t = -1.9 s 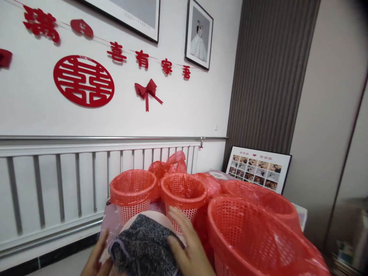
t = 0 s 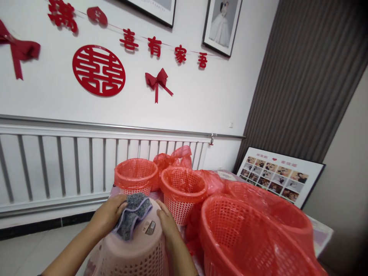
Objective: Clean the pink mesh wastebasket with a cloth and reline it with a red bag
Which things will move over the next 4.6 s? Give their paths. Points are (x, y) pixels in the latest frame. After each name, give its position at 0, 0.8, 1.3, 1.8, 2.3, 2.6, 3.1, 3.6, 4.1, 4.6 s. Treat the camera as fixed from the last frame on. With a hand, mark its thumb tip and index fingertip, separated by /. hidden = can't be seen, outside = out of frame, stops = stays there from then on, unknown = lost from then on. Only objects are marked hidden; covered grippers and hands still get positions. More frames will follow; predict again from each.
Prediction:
gray cloth with purple trim: (133, 215) (130, 228) (135, 219) (152, 221) (136, 207) (130, 234) (128, 215) (131, 218) (136, 253) (134, 200)
pale pink mesh wastebasket: (136, 247) (132, 248) (131, 253) (129, 259) (127, 258) (129, 262) (125, 261) (126, 263) (129, 256) (127, 258)
left hand: (127, 202)/(132, 202) (123, 213)/(129, 210) (130, 207)/(132, 206) (150, 210)/(151, 207) (130, 199)/(130, 199) (117, 229)/(122, 224) (125, 203)/(127, 203) (119, 211)/(123, 210) (125, 244)/(132, 228) (129, 194)/(130, 192)

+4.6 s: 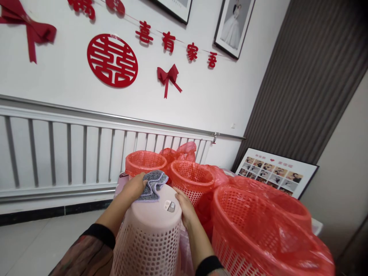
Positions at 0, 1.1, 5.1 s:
gray cloth with purple trim: (152, 186) (169, 249) (165, 208)
pale pink mesh wastebasket: (149, 236) (153, 225) hidden
left hand: (147, 180)/(147, 178) (156, 253)/(170, 243) unknown
right hand: (174, 195)/(171, 187) (193, 212)/(182, 207) (162, 198)/(164, 183)

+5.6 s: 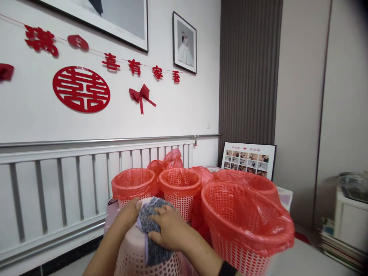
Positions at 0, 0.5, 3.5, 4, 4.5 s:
gray cloth with purple trim: (154, 230) (157, 200) (156, 256) (177, 268) outside
pale pink mesh wastebasket: (144, 248) (149, 246) (140, 255) (144, 259) (142, 261)
right hand: (147, 236)/(147, 217) (155, 199)/(155, 198) outside/(158, 252) (176, 268)/(177, 252) outside/(176, 263)

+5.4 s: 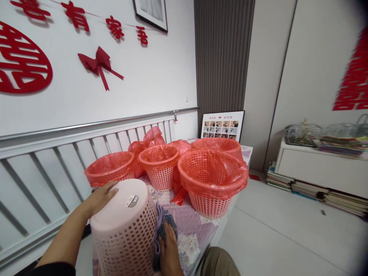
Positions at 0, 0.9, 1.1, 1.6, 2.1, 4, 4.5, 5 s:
gray cloth with purple trim: (163, 232) (164, 225) (152, 214) (168, 235) (167, 236) (155, 211) (166, 224) (140, 215)
right hand: (161, 236)/(161, 221) (161, 223)/(161, 215) (151, 220)/(152, 203) (165, 240)/(164, 225) (165, 242)/(165, 226) (154, 216)/(155, 201) (164, 223)/(162, 215) (137, 235)/(137, 210)

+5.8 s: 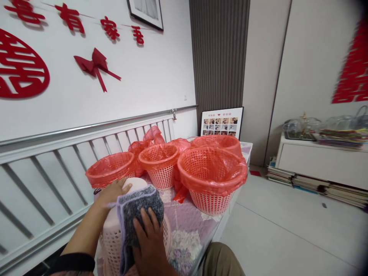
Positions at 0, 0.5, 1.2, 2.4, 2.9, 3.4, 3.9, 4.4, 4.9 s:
gray cloth with purple trim: (139, 219) (165, 223) (166, 221) hidden (160, 222) (159, 218) (145, 202) (169, 229) (156, 221)
right hand: (137, 241)/(133, 220) (164, 227)/(161, 213) (165, 225)/(163, 212) unknown

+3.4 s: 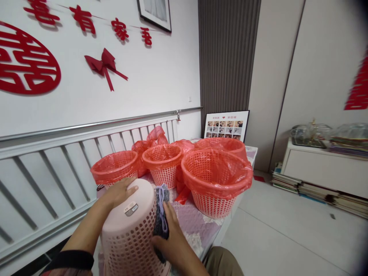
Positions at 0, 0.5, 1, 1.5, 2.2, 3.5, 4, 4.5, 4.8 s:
gray cloth with purple trim: (162, 219) (149, 201) (170, 230) (159, 221) (146, 222) (143, 213) (164, 229) (159, 218) (163, 224)
left hand: (138, 186)/(135, 178) (137, 186)/(136, 178) (138, 186)/(135, 178) (138, 186)/(135, 178) (137, 186)/(134, 178) (133, 188)/(127, 178) stops
right hand: (155, 235)/(163, 202) (149, 226)/(148, 203) (168, 234)/(168, 217) (156, 241)/(156, 220) (141, 257)/(140, 232) (145, 229)/(142, 205) (163, 237)/(161, 218) (160, 229)/(157, 209) (161, 235)/(161, 217)

